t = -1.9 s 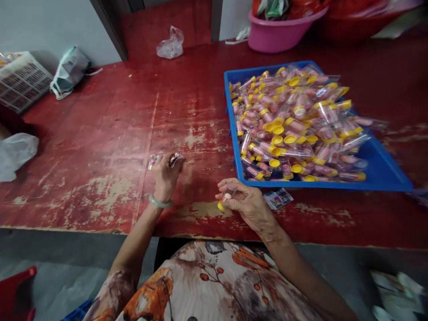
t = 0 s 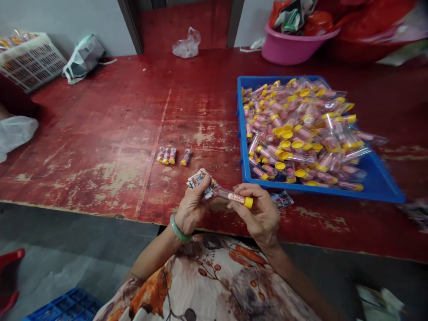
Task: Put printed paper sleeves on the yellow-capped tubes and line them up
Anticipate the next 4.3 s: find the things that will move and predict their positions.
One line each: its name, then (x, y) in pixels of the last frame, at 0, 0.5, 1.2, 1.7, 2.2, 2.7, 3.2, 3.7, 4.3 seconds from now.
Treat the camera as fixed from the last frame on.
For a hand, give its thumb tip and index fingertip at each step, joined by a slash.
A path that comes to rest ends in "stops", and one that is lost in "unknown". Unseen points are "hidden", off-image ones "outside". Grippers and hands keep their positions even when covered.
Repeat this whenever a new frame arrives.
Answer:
stack of printed sleeves: (200, 183) (200, 185) (205, 193) (206, 197) (208, 196) (206, 195) (194, 182) (186, 181) (155, 177)
yellow-capped tube: (234, 197) (227, 196) (223, 190) (225, 191) (226, 191) (223, 188) (210, 180) (209, 171) (187, 157)
left hand: (211, 175)/(205, 178) (213, 179)/(209, 181) (224, 195)/(219, 190) (225, 195)/(223, 194) (227, 195)/(224, 196) (223, 192)/(221, 194) (209, 183)/(209, 183) (196, 175)/(200, 180) (163, 167)/(165, 170)
right hand: (235, 203)/(241, 197) (223, 202)/(231, 197) (231, 202)/(233, 198) (235, 202)/(231, 204) (236, 202)/(231, 205) (233, 202)/(228, 203) (208, 175)/(208, 170) (203, 166)/(206, 164) (180, 153)/(185, 155)

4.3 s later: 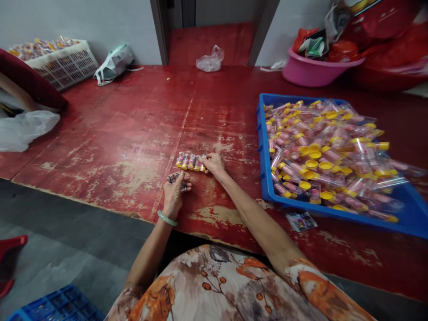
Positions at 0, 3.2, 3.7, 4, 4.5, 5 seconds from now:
stack of printed sleeves: (176, 180) (209, 211) (204, 221) (192, 226) (182, 216) (195, 204)
left hand: (186, 171)/(186, 174) (227, 220)/(221, 216) (220, 231)/(216, 217) (206, 235)/(203, 213) (198, 216)/(194, 208) (201, 200)/(203, 196)

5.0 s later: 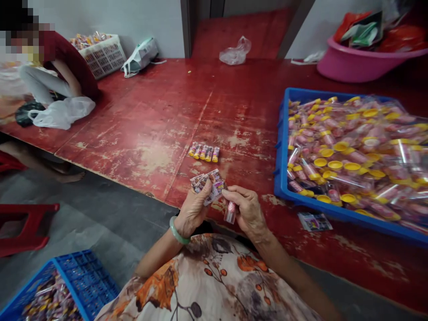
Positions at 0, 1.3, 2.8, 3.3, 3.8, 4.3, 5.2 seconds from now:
stack of printed sleeves: (206, 185) (204, 178) (195, 184) (222, 179) (238, 175) (236, 181) (236, 182)
yellow-capped tube: (231, 210) (243, 193) (211, 200) (251, 182) (272, 179) (259, 176) (258, 177)
left hand: (212, 180)/(213, 180) (216, 174)/(206, 182) (207, 184)/(204, 189) (240, 186)/(226, 190) (259, 180)/(243, 191) (256, 188)/(240, 196) (257, 186)/(240, 197)
right hand: (222, 192)/(224, 197) (240, 198)/(243, 188) (218, 206)/(213, 201) (241, 198)/(249, 188) (269, 202)/(274, 189) (263, 195)/(260, 193) (265, 196)/(261, 198)

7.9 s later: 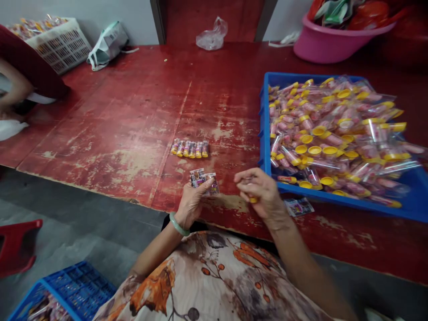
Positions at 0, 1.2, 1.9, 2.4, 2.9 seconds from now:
yellow-capped tube: (250, 190) (226, 199) (218, 191) (229, 187) (266, 195)
left hand: (215, 179)/(212, 177) (207, 175)/(202, 177) (209, 176)/(205, 179) unknown
right hand: (242, 185)/(244, 179) (219, 200)/(222, 196) (216, 202)/(214, 199) (216, 201)/(227, 190) (273, 217)/(277, 211)

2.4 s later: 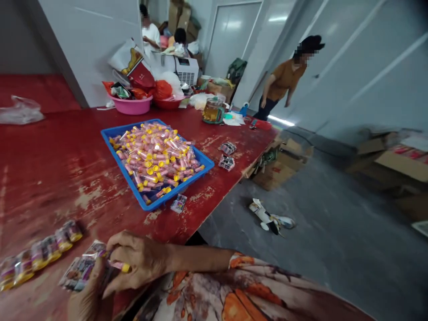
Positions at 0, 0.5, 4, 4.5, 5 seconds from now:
yellow-capped tube: (112, 262) (132, 246) (158, 218) (156, 220) (147, 227)
right hand: (103, 296)/(112, 267) (144, 258)/(134, 258) (146, 231)/(155, 217) (150, 234)/(152, 218) (141, 232)/(142, 226)

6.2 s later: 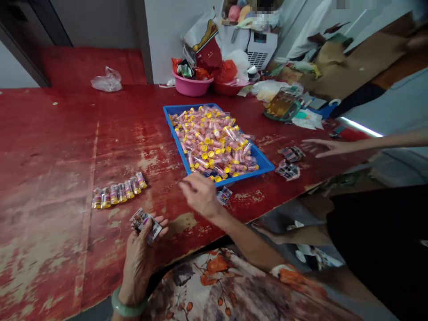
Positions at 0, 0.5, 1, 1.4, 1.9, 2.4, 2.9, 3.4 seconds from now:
stack of printed sleeves: (146, 225) (168, 212) (179, 205) (208, 200) (213, 196) (206, 195) (202, 195) (210, 195)
yellow-capped tube: hidden hidden (275, 182) (260, 204) (236, 198) (237, 208) (230, 209) (226, 204)
left hand: (156, 220)/(156, 216) (175, 209)/(174, 205) (188, 207)/(185, 204) (223, 203)/(217, 203) (227, 197)/(223, 198) (217, 193)/(213, 196) (216, 193)/(210, 193) (223, 196)/(215, 195)
right hand: (183, 181)/(181, 182) (220, 169)/(216, 167) (281, 179)/(273, 179) (254, 202)/(255, 199) (228, 203)/(231, 198) (237, 210)/(231, 202) (229, 214)/(229, 204) (227, 212)/(231, 207)

